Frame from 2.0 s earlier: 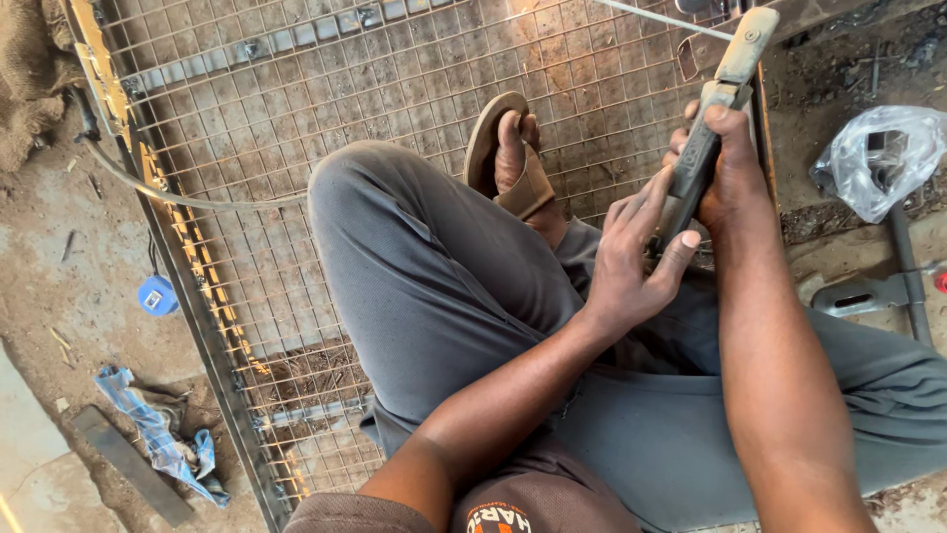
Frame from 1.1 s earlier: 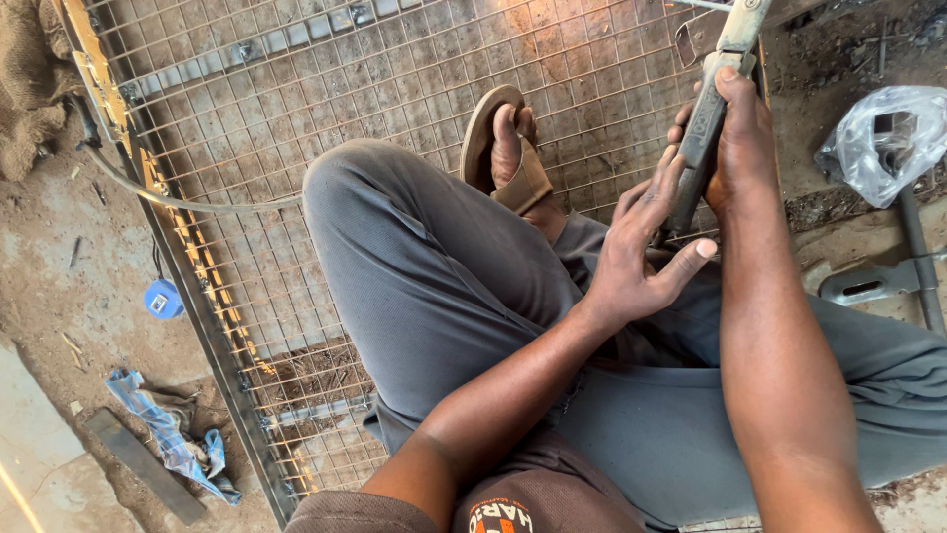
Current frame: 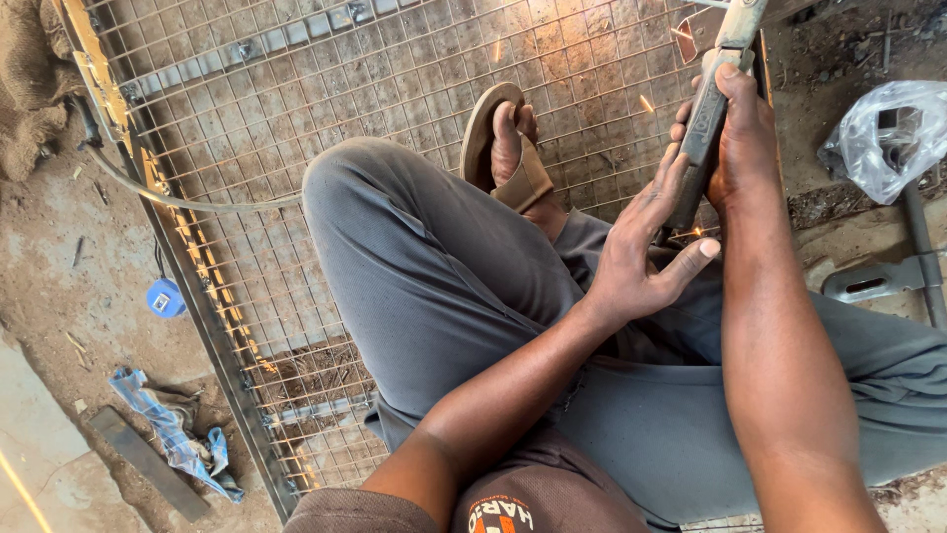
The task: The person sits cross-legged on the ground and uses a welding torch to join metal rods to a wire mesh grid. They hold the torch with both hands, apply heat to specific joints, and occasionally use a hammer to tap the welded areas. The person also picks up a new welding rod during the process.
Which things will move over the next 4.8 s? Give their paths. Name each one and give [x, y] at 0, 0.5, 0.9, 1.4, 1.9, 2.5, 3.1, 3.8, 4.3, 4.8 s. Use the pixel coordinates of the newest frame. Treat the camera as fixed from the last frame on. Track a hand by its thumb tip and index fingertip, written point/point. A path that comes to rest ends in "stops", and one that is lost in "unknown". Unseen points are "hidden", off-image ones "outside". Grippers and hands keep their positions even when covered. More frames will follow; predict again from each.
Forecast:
welding electrode holder with rod: [718, 81] [714, 83] [707, 82] [699, 82] [697, 79] [691, 79] [729, 102] outside outside outside
left hand: [719, 250]/[676, 162] [715, 246]/[673, 160] [708, 242]/[662, 159] [700, 237]/[653, 156] [689, 224]/[638, 162] [667, 211]/[624, 159] [652, 197]/[635, 155] [797, 148]/[791, 104] outside [859, 52]/[884, 1]
right hand: [728, 70]/[698, 81] [727, 69]/[695, 81] [719, 68]/[690, 81] [707, 70]/[687, 80] [690, 75]/[690, 67] [664, 84]/[681, 70] [688, 114]/[727, 82] outside outside outside

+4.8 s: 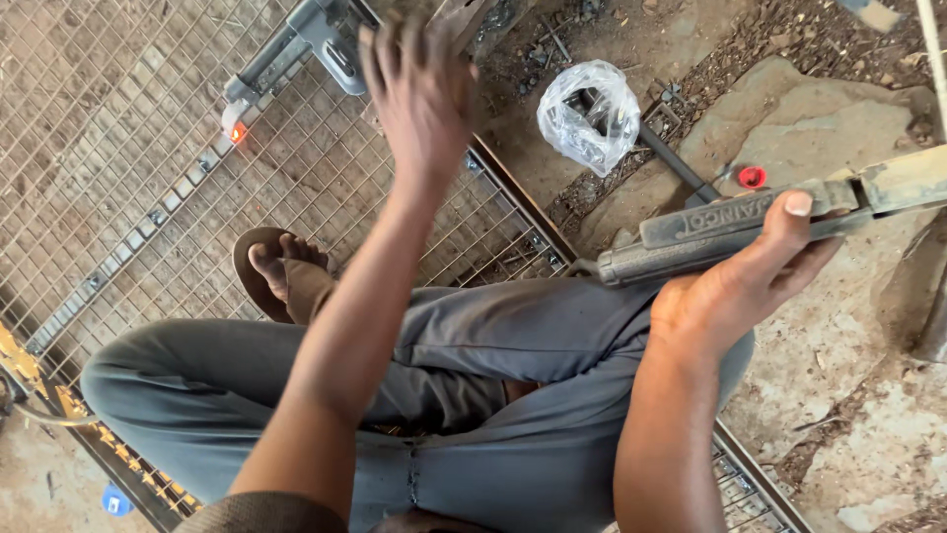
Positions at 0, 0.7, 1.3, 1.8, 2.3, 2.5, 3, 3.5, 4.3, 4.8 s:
welding electrode holder with rod: [792, 215] [772, 232] [666, 245] [241, 213] [111, 285] [100, 263] [29, 232] [9, 229] [25, 231] [26, 234]
metal-handled hammer: [935, 326] [935, 326] [935, 326] [935, 326] [935, 326] outside [866, 226] [685, 148] [444, 114] [441, 150]
left hand: [463, 67]/[440, 27] [485, 290]/[485, 264] [354, 335]/[336, 256] [339, 279]/[323, 264] [152, 277]/[151, 268] [148, 258]/[136, 255] [132, 251]/[139, 251] [119, 249]/[139, 254] [123, 245]/[142, 242] [120, 244]/[147, 250]
right hand: [798, 203]/[849, 195] [770, 221]/[807, 211] [643, 258]/[678, 213] [503, 243]/[508, 185] [730, 255]/[745, 266] [921, 245]/outside [865, 235]/[890, 250] [739, 106]/[725, 122] [511, 87]/[519, 81] [529, 123]/[531, 128]

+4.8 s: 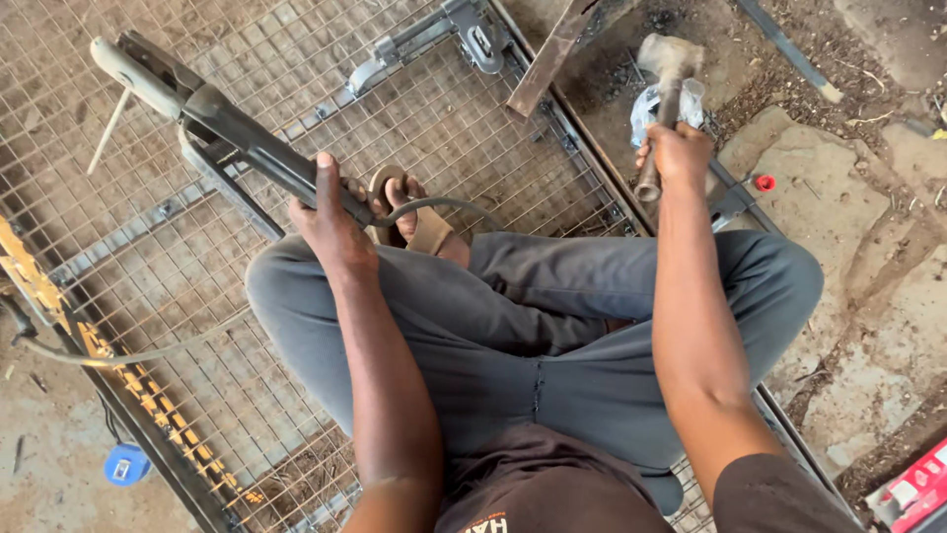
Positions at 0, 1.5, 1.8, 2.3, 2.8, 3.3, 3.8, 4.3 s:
welding electrode holder with rod: [229, 127] [212, 149] [211, 151] [205, 162] [208, 160] [223, 169] [216, 162] [210, 154]
metal-handled hammer: [667, 107] [765, 199] [602, 191] [664, 164] [800, 204] [584, 108] [701, 150] [786, 141]
left hand: [323, 156]/[332, 171] [306, 158]/[325, 170] [304, 163]/[319, 177] [296, 163]/[315, 179] [306, 170]/[320, 181] [310, 174]/[326, 186] [310, 169]/[322, 189] [307, 163]/[319, 180]
right hand: [646, 124]/[647, 128] [739, 202]/[752, 204] [586, 197]/[578, 202] [660, 180]/[662, 182] [801, 186]/[769, 185] [572, 123]/[575, 125] [689, 154]/[690, 156] [793, 182]/[808, 173]

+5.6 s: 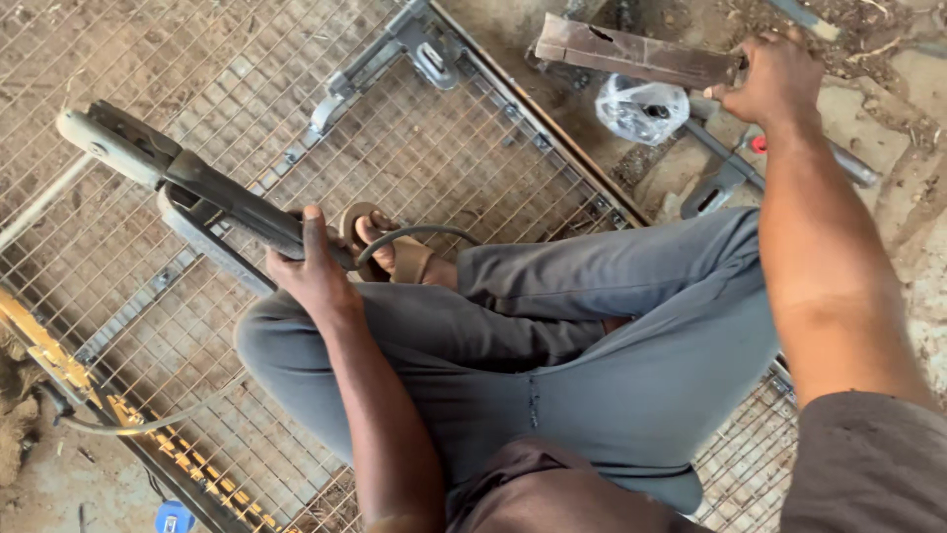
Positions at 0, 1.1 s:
welding electrode holder with rod: [203, 184] outside
left hand: [314, 209]/[310, 216] [574, 60]/outside
right hand: [711, 93]/[748, 53] outside

